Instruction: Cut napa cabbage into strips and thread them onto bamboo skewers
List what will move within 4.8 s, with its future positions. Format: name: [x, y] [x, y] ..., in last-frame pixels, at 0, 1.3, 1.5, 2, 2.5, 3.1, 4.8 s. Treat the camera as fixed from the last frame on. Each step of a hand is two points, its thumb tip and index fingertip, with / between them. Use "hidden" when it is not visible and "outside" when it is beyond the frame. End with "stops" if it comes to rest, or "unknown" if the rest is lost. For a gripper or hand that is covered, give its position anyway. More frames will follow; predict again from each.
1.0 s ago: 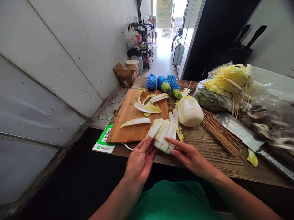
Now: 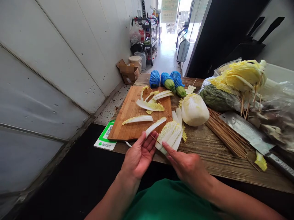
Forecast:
bamboo skewer loaded with cabbage strips: [169, 136] [169, 136] [169, 135] [167, 132] [168, 136] [171, 146] [198, 101]
left hand: [147, 134]/[150, 132] [150, 136]/[153, 133] [151, 136]/[154, 133] [150, 135]/[159, 133] [157, 139]/[160, 137] [160, 156]/[163, 146] [153, 89]/[151, 90]
right hand: [170, 158]/[163, 143] [170, 158]/[162, 143] [170, 157]/[161, 143] [168, 152]/[161, 138] [166, 156]/[164, 137] [190, 174]/[184, 181] [255, 121]/[231, 125]

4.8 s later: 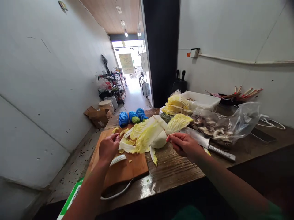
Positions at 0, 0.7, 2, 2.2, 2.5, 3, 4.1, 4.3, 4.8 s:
bamboo skewer loaded with cabbage strips: [150, 133] [126, 150] [128, 140] [115, 156] [114, 187] [112, 193] [115, 194] stops
left hand: [120, 134]/[120, 134] [129, 157]/[125, 143] [122, 153]/[121, 146] [119, 169]/[120, 161] [109, 215]/[112, 208] [114, 216]/[114, 213] [108, 213]/[110, 205] [109, 212]/[110, 204] [108, 210]/[111, 201]
right hand: [171, 137]/[167, 142] [141, 147]/[142, 154] [139, 144]/[137, 141] [129, 174]/[121, 161] outside outside outside outside outside

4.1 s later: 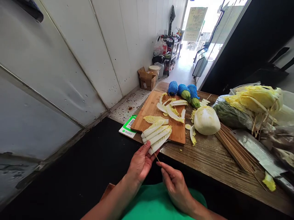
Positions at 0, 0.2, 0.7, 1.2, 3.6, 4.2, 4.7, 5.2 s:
bamboo skewer loaded with cabbage strips: [157, 136] [157, 135] [157, 135] [158, 136] outside [267, 87] [264, 92] [264, 92]
right hand: [161, 170]/[155, 163] [161, 170]/[155, 164] [162, 169]/[156, 163] [161, 170]/[155, 164] outside [273, 94]/[271, 98] [250, 120]/[244, 119] [203, 142]/[202, 144]

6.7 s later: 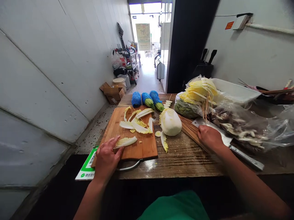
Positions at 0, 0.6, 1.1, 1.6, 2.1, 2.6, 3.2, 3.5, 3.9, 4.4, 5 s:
long cabbage strip with yellow edge: [124, 142] [144, 160] [139, 150] [117, 148] [127, 147] [130, 146] [131, 147] [133, 146] stops
thin bamboo skewer: hidden [150, 148] [146, 134] [144, 159] [147, 161] [146, 161] [144, 159] [144, 158] [145, 158] [144, 159] [144, 161]
left hand: [124, 146]/[121, 136] [140, 157]/[144, 161] [142, 161]/[140, 151] [124, 160]/[123, 157] [130, 159]/[129, 158] [131, 158]/[133, 155] [133, 157]/[133, 152] [134, 156]/[136, 152] stops
right hand: [200, 131]/[201, 134] [151, 164]/[150, 163] [145, 154]/[147, 158] [163, 165]/[153, 160] [167, 166]/[150, 157] [164, 166]/[151, 159] [155, 165]/[146, 158] stops

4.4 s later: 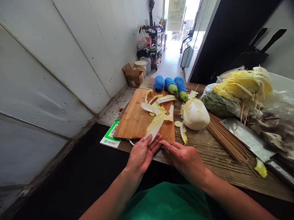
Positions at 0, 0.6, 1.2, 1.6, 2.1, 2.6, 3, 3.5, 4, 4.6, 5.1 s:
long cabbage strip with yellow edge: [155, 126] [155, 126] [155, 127] [155, 127] [155, 127] [155, 127] [159, 126] [161, 128] [170, 126] [187, 131] [168, 129]
thin bamboo skewer: [161, 142] [161, 144] [160, 144] [160, 144] [159, 143] [158, 142] [162, 143] [166, 143] [171, 144] [170, 133] [164, 139]
broad cabbage strip with frilly yellow leaf: [166, 117] [166, 117] [166, 117] [166, 117] [166, 117] [166, 117] [166, 117] [166, 117] [166, 117] [166, 117] [147, 129]
curved white cabbage strip: [147, 107] [147, 107] [147, 107] [147, 107] [147, 107] [147, 107] [147, 107] [147, 107] [147, 107] [147, 107] [160, 123]
left hand: [152, 136]/[154, 133] [152, 137]/[154, 134] [154, 137]/[155, 134] [155, 137]/[155, 135] [154, 137]/[156, 135] [155, 137]/[157, 135] [154, 137]/[158, 135] [156, 138]/[159, 138] [167, 138]/[171, 136] [140, 104]/[135, 99] [143, 133]/[142, 129]
right hand: [170, 151]/[162, 142] [171, 152]/[162, 142] [169, 151]/[161, 143] [167, 150]/[160, 146] [165, 149]/[159, 145] [163, 147]/[159, 147] [161, 144]/[158, 146] [162, 145]/[158, 148] [177, 151]/[171, 151] [183, 146]/[178, 149] [166, 143]/[168, 155]

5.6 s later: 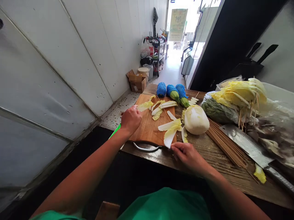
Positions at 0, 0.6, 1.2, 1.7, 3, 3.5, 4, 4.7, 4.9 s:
long cabbage strip with yellow edge: [171, 133] [171, 144] [172, 144] [173, 143] [171, 140] [172, 139] [170, 137] [170, 135] [173, 133]
thin bamboo skewer: [164, 144] [162, 151] [162, 150] [163, 150] [162, 147] [161, 147] [160, 146] [159, 145] [161, 139]
broad cabbage strip with frilly yellow leaf: [145, 106] [150, 128] [150, 129] [152, 129] [156, 131] [156, 129] [157, 130] [163, 132] [165, 129]
left hand: [140, 111]/[140, 108] [147, 141]/[148, 140] [149, 142]/[149, 140] [150, 141]/[152, 139] [149, 137]/[155, 138] [153, 141]/[156, 142] [154, 142]/[157, 140] [160, 140]/[162, 141] [157, 136]/[163, 138]
right hand: [174, 148]/[175, 158] [174, 161]/[168, 164] [176, 161]/[171, 164] [177, 161]/[174, 168] [176, 157]/[173, 163] [178, 158]/[174, 163] [173, 155]/[169, 160] [170, 153]/[165, 155] [172, 149]/[168, 150]

